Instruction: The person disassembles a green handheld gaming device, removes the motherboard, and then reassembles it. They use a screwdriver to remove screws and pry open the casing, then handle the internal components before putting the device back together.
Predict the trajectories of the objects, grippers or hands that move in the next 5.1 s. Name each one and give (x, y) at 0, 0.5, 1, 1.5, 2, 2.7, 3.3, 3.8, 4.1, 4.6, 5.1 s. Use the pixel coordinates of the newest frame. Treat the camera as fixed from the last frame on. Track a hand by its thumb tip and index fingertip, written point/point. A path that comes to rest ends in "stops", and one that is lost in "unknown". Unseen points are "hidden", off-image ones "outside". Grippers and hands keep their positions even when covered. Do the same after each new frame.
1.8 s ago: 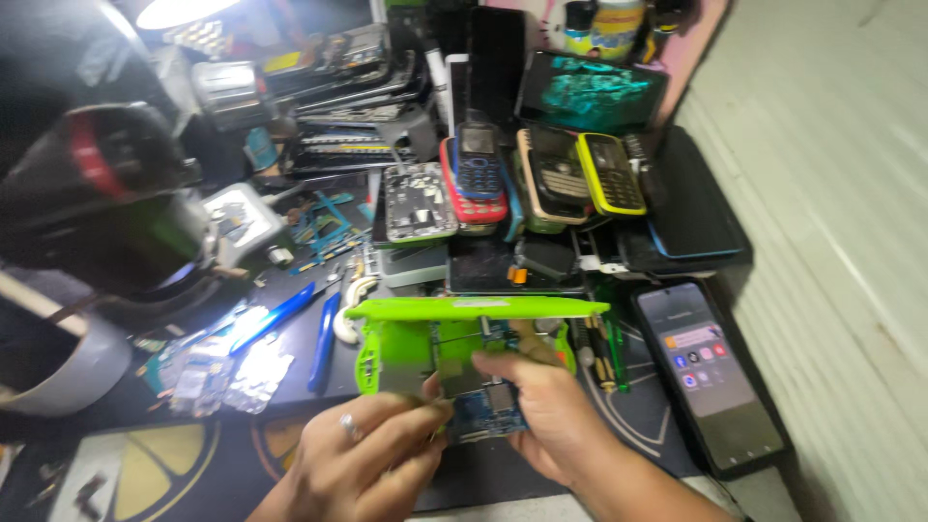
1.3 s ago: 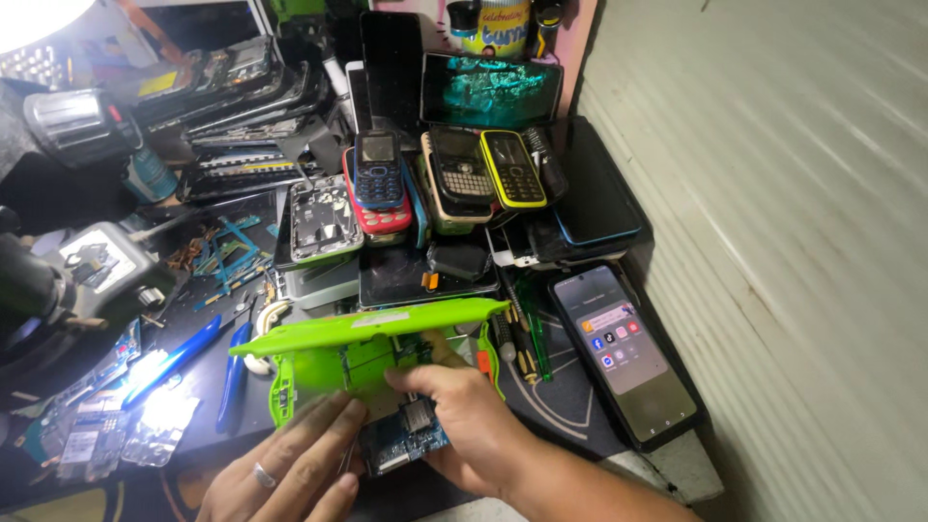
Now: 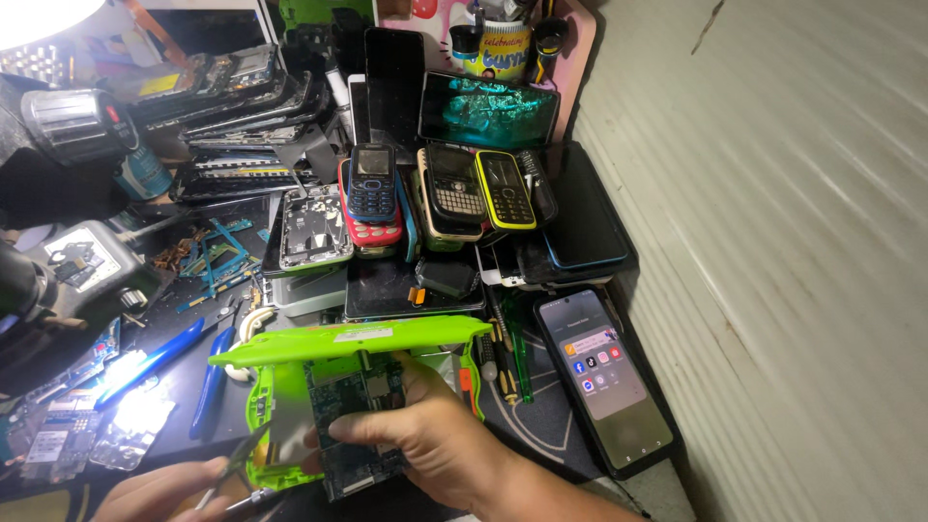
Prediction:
green tablet-style gaming device: (355, 380) (356, 377) (353, 382) (356, 375) (348, 364) (347, 362) (354, 355) (372, 352) (367, 354) (369, 354) (360, 355)
blue motherboard: (360, 428) (358, 427) (358, 432) (358, 424) (364, 447) (368, 445) (368, 439) (379, 421) (372, 425) (370, 424) (358, 434)
gold metal shield plate: (246, 448) (173, 484) (167, 492) hidden hidden outside stops
metal tweezers: (215, 489) (146, 481) (133, 479) (157, 483) (188, 500) outside (129, 502) (156, 448) (152, 451) (154, 441) (154, 431)
left hand: (216, 499)/(214, 462) (152, 480)/(148, 453) (153, 488)/(150, 458) outside/(187, 492) (275, 491)/(274, 457) (268, 481)/(267, 448) (230, 468)/(219, 443) (236, 424)/(225, 408) (230, 429)/(221, 414) (231, 425)/(223, 413) (233, 419)/(219, 412)
right hand: (341, 426)/(326, 364) (340, 421)/(318, 381) (341, 428)/(323, 370) (352, 390)/(334, 376) (387, 355)/(331, 380) (359, 409)/(326, 375) (360, 421)/(329, 369) (372, 428)/(366, 369) (357, 422)/(356, 377) (360, 427)/(362, 384) (351, 432)/(358, 359)

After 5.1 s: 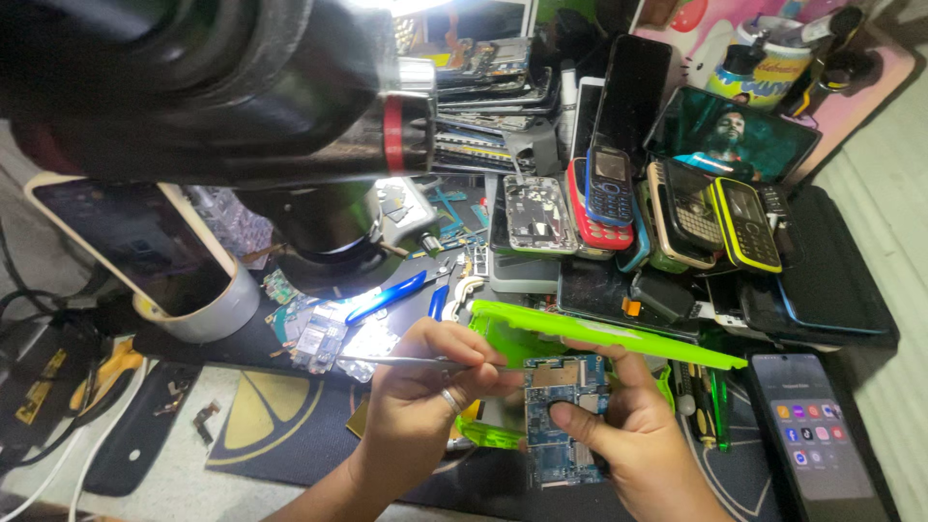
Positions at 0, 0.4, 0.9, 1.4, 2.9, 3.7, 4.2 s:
green tablet-style gaming device: (580, 347) (582, 346) (583, 349) (583, 355) (585, 368) (581, 365) (583, 372)
blue motherboard: (567, 421) (570, 420) (563, 425) (561, 410) (590, 439) (588, 445) (574, 395)
metal tweezers: (423, 362) (417, 410) (492, 437) (361, 425) outside hidden hidden
left hand: (484, 372)/(475, 363) (491, 397)/(488, 394) (516, 420)/(522, 402) (355, 430)/(361, 410) (552, 511)/(516, 505) (553, 509)/(506, 498) (532, 449)/(495, 463)
right hand: (562, 416)/(575, 349) (562, 408)/(568, 370) (549, 418)/(558, 358) (597, 433)/(575, 358) (619, 406)/(598, 368) (617, 408)/(592, 376) (623, 395)/(598, 366)

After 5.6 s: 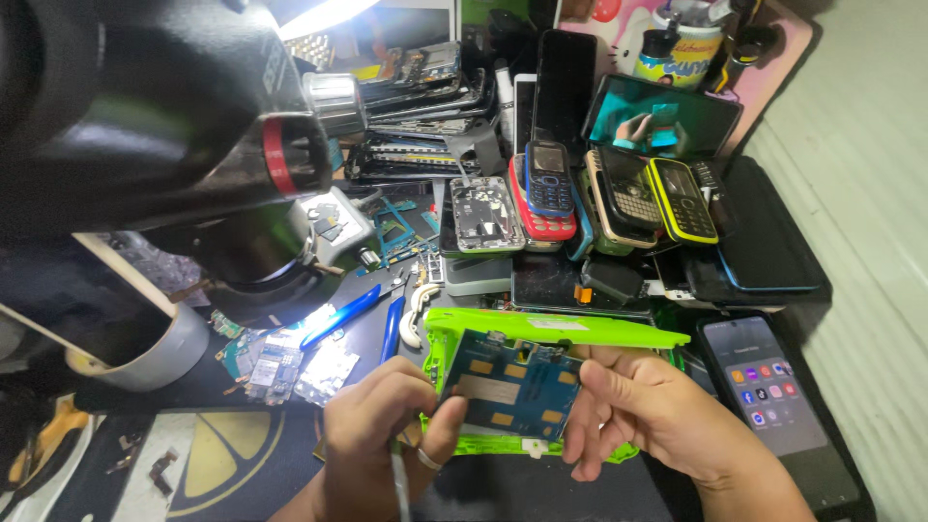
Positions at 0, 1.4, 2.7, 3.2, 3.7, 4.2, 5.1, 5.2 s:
green tablet-style gaming device: (536, 362) (540, 360) (540, 365) (536, 360) (529, 374) (537, 386) stops
blue motherboard: (513, 386) (563, 427) (556, 435) (495, 429) (236, 317) hidden hidden hidden
metal tweezers: (400, 479) outside hidden hidden hidden outside outside outside
left hand: (460, 399)/(428, 408) (506, 475)/(510, 451) (509, 484)/(502, 476) (437, 472)/(440, 462) (259, 361)/(266, 340) (415, 453)/(409, 411) (476, 479)/(477, 453) (476, 479)/(480, 452)
right hand: (594, 366)/(562, 380) (585, 362)/(546, 362) (573, 431)/(532, 377) (579, 385)/(538, 341) (570, 379)/(609, 415) (730, 313)/(746, 295) (622, 353)/(612, 331) (624, 351)/(614, 329)

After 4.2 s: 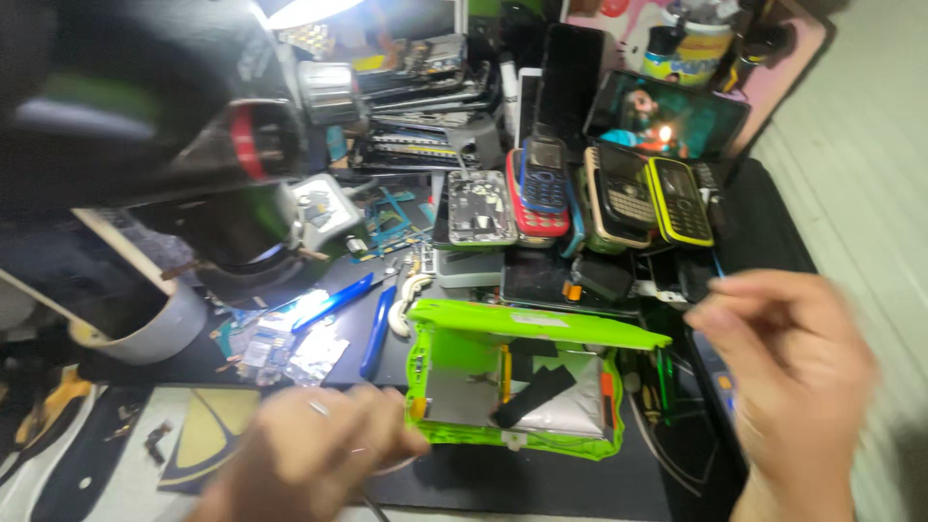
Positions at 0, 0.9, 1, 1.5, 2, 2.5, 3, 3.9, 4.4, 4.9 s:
green tablet-style gaming device: (519, 377) (517, 374) (517, 373) (511, 376) (509, 373) (501, 373) (503, 362) (556, 305) (533, 315) (536, 317)
metal tweezers: (374, 507) outside outside outside outside (462, 518) (455, 510) (451, 289) (407, 308) (402, 312)
left hand: (395, 439)/(390, 397) (455, 467)/(457, 442) (455, 466)/(459, 440) (457, 454)/(454, 439) (441, 429)/(471, 419) (451, 453)/(459, 423) (446, 465)/(456, 431) (514, 334)/(484, 257) (469, 334)/(441, 257) (466, 342)/(441, 284)
right hand: (715, 311)/(733, 293) (603, 347)/(595, 325) (605, 345)/(596, 323) (595, 342)/(591, 310) (582, 367)/(595, 307) (544, 418)/(571, 334) (555, 459)/(537, 360) (617, 374)/(610, 307) (612, 403)/(610, 312) (645, 335)/(602, 311)

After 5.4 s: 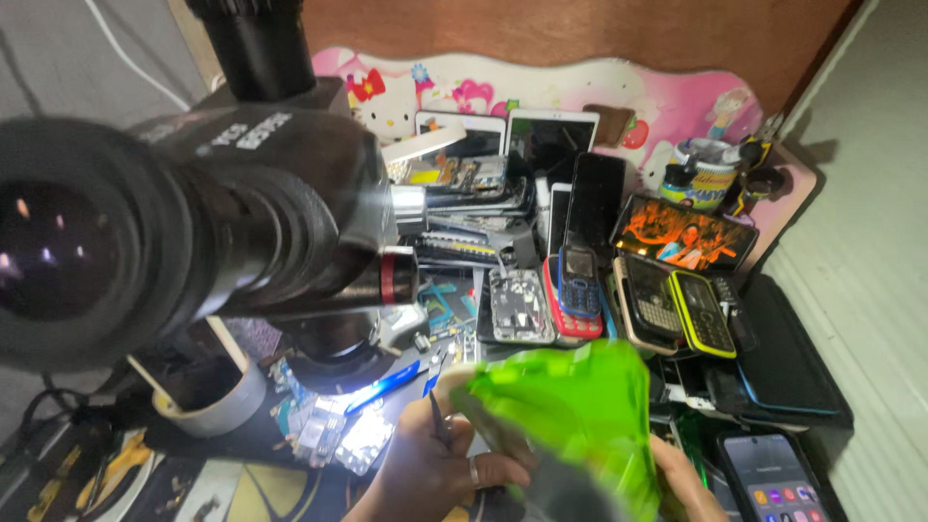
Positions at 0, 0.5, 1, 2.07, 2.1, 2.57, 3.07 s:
green tablet-style gaming device: (566, 432) (547, 444) (540, 446) (591, 408) (593, 408) (581, 434) outside
metal tweezers: (438, 418) (430, 396) (427, 396) hidden hidden hidden hidden
left hand: (517, 472)/(506, 377) (518, 438)/(511, 382) (518, 436)/(509, 395) (568, 487)/(557, 418) (569, 489)/(557, 421) (513, 480)/(538, 456) (430, 480)/(493, 450)
right hand: (638, 438)/(611, 438) (617, 478)/(577, 439) (601, 477)/(583, 441) (665, 464)/(630, 424) (665, 465)/(629, 424) (648, 501)/(642, 441) outside

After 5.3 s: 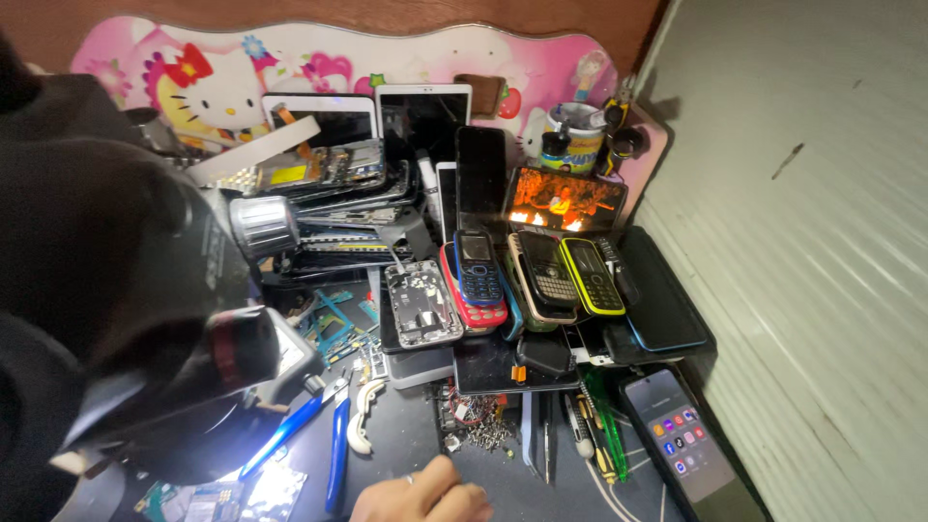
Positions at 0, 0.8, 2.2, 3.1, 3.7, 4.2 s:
metal tweezers: hidden hidden hidden (405, 431) (358, 481) (358, 481)
blue keypad phone: (477, 267) (456, 236) (453, 414) (509, 395) (423, 479) (423, 464)

